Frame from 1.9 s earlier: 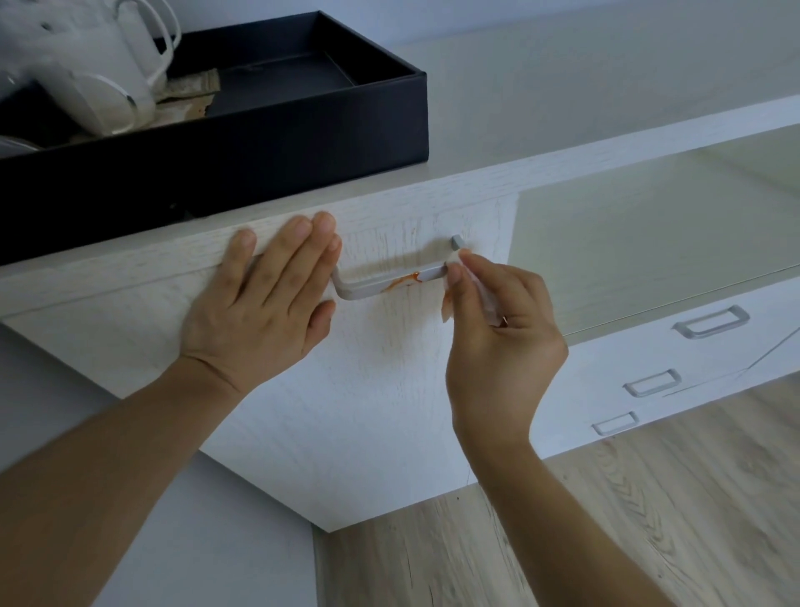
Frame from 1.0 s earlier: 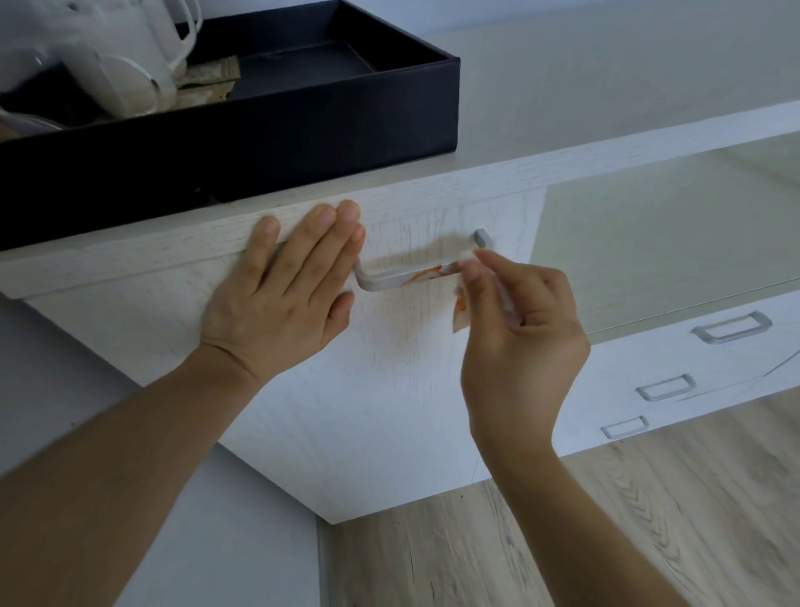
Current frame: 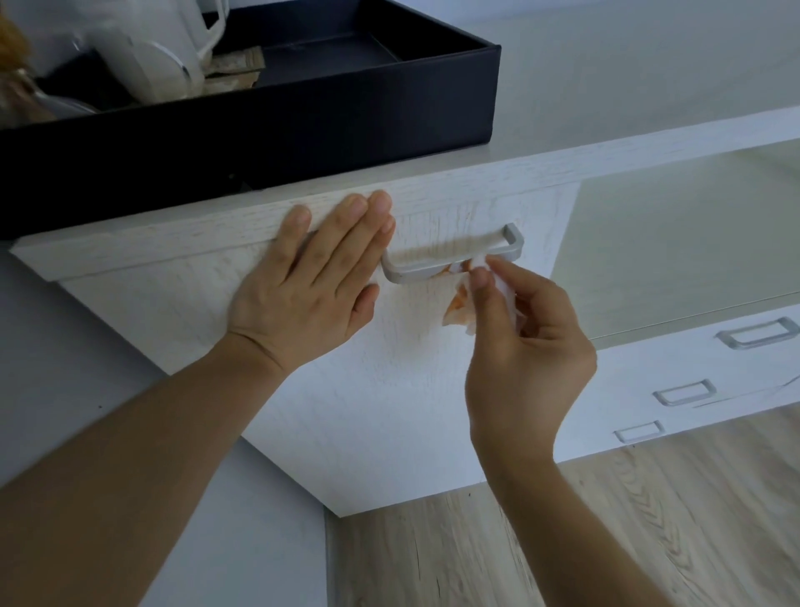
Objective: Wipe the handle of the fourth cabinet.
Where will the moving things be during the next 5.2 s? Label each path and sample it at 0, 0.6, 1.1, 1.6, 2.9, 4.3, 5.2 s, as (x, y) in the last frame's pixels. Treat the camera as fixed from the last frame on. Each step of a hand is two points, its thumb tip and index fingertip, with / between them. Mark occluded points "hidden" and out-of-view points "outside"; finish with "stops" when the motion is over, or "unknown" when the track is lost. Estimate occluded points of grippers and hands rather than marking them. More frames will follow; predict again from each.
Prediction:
white tissue with orange stains: (478, 300) (501, 301) (485, 299) (458, 309) (453, 298) (383, 308) (549, 267)
left hand: (373, 273)/(378, 203) (374, 274)/(381, 203) (375, 274)/(382, 205) (373, 276)/(382, 208) (357, 286)/(371, 216) (340, 292)/(355, 226) (338, 293)/(351, 227)
right hand: (486, 271)/(496, 253) (516, 276)/(510, 262) (476, 269)/(480, 266) (464, 274)/(466, 272) (447, 267)/(453, 253) (386, 271)/(389, 264) (534, 232)/(528, 227)

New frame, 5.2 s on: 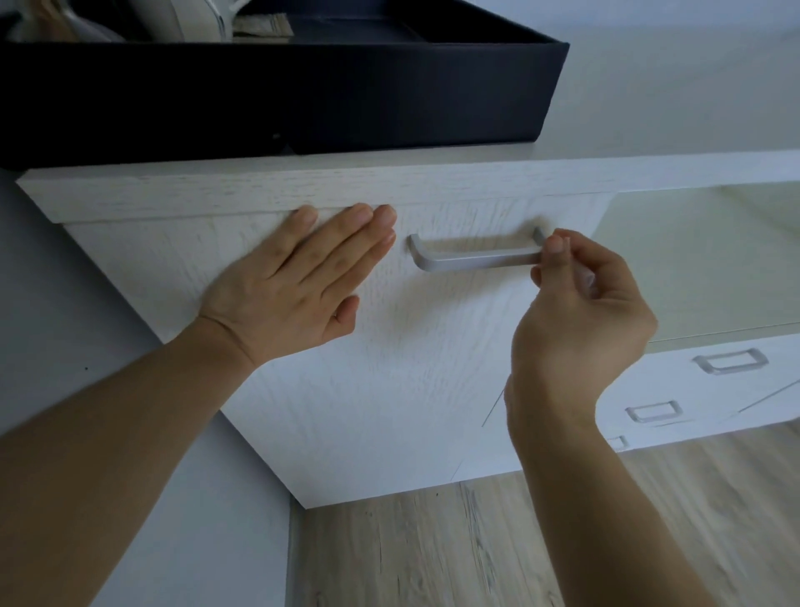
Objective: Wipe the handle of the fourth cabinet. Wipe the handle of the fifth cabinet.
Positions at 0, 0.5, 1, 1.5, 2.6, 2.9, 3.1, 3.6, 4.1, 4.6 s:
white tissue with orange stains: (575, 273) (565, 242) hidden hidden hidden hidden hidden hidden hidden hidden
left hand: (351, 277)/(379, 210) (375, 296)/(393, 219) unknown
right hand: (565, 237)/(559, 231) (533, 213)/(523, 204) unknown

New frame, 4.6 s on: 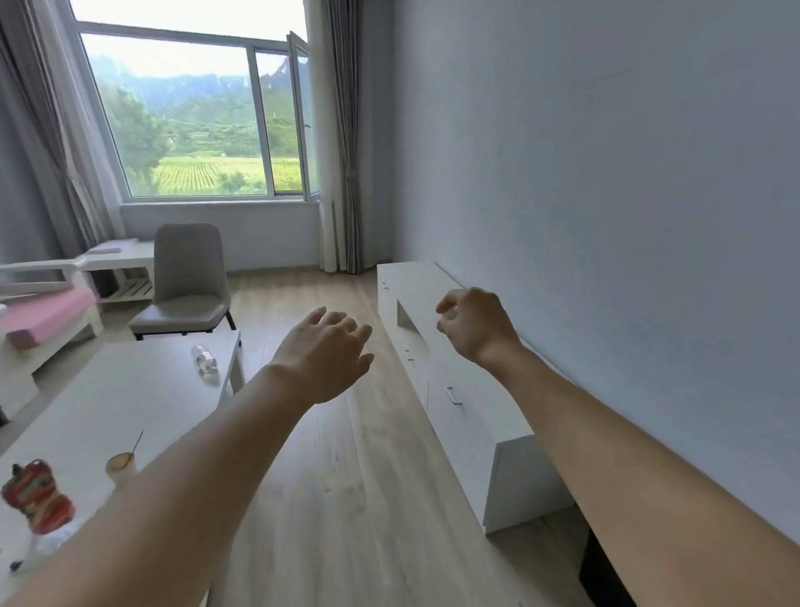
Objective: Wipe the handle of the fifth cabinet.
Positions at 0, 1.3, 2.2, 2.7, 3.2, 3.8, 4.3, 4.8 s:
white tissue with orange stains: hidden (465, 311) (454, 384) (452, 403) stops
left hand: (376, 349)/(369, 325) (438, 312)/(447, 308) (449, 383)/(456, 369) (448, 394)/(453, 380) stops
right hand: (445, 315)/(437, 310) (462, 310)/(465, 310) (454, 380)/(455, 377) (457, 400)/(453, 398) (454, 397)/(456, 398) (458, 406)/(457, 402) stops

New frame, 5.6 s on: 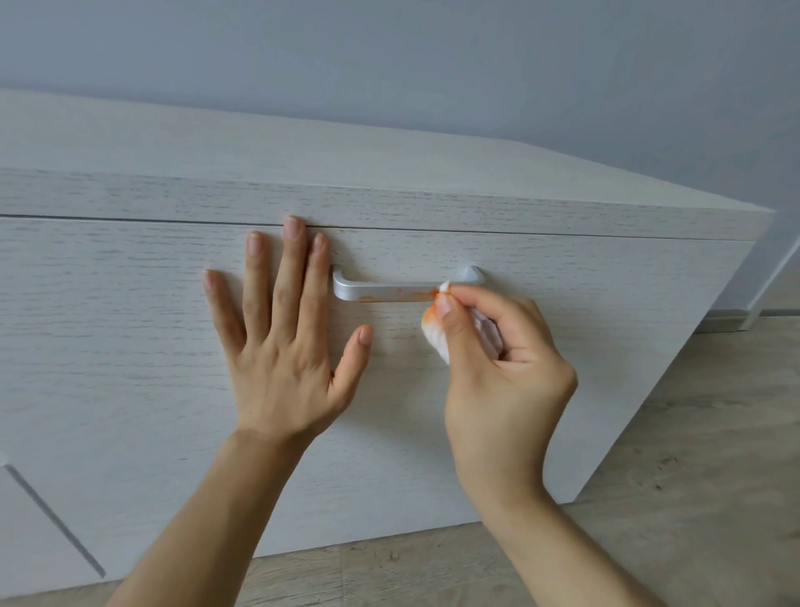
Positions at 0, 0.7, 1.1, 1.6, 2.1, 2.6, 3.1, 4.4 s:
white tissue with orange stains: (458, 328) (448, 316) (427, 320) (414, 318) (403, 309) (389, 306) (355, 308) (442, 305)
left hand: (358, 309)/(305, 227) (323, 311)/(282, 230) stops
right hand: (452, 300)/(448, 290) (437, 296)/(446, 272) (419, 297)/(415, 278) (415, 296)/(412, 264) (381, 304)/(395, 272) (370, 302)/(385, 271) (336, 298)/(355, 263) (423, 284)/(434, 269)

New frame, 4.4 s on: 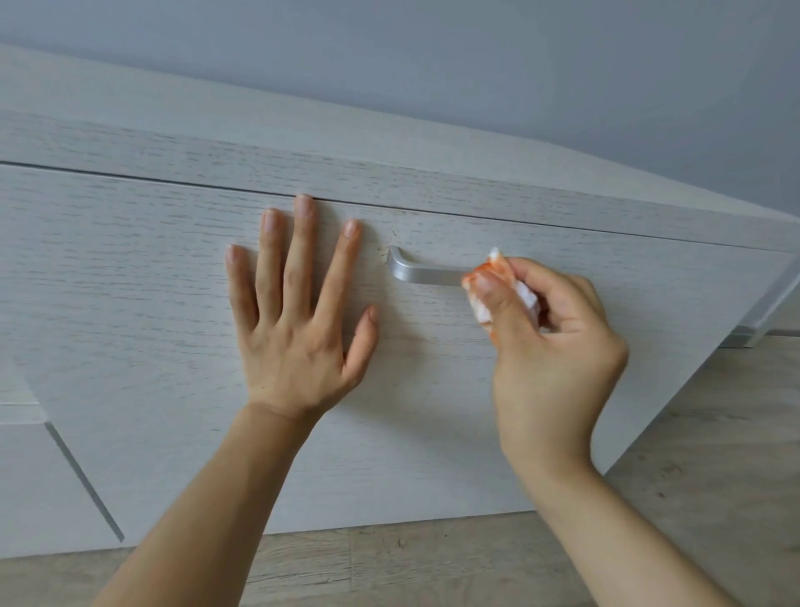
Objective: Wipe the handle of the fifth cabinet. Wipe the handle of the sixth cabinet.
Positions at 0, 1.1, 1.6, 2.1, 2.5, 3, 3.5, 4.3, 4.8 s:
white tissue with orange stains: (499, 293) (383, 263) (416, 302) (98, 408) outside outside outside outside outside
left hand: (371, 293)/(341, 213) (371, 302)/(343, 211) (290, 337)/(279, 261) outside outside outside outside outside outside
right hand: (481, 271)/(494, 256) (367, 255)/(368, 241) (404, 279)/(406, 267) (66, 387)/(53, 395) outside outside outside outside outside

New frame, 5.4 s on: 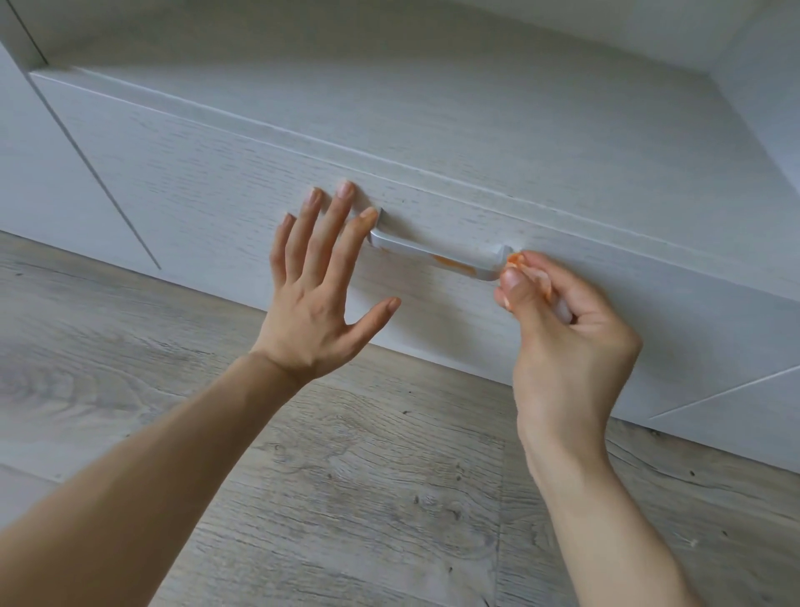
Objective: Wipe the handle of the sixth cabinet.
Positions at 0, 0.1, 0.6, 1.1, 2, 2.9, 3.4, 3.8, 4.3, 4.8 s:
white tissue with orange stains: (535, 283) (526, 290) (498, 298) (484, 294) (446, 299) (415, 280) (430, 288) (380, 272) (417, 269) (362, 230)
left hand: (396, 286)/(366, 204) (397, 287)/(367, 205) (398, 284)/(364, 202) (396, 288)/(363, 203) (394, 288)/(364, 204) (388, 289)/(367, 200) (376, 293)/(360, 201) (379, 291)/(354, 198) (366, 288)/(330, 195) (365, 289)/(331, 198)
right hand: (512, 271)/(527, 255) (510, 269)/(521, 253) (488, 286)/(502, 276) (467, 287)/(482, 281) (448, 270)/(458, 272) (420, 259)/(428, 245) (428, 264)/(440, 242) (381, 251)/(392, 225) (410, 256)/(422, 237) (346, 215)/(351, 208)

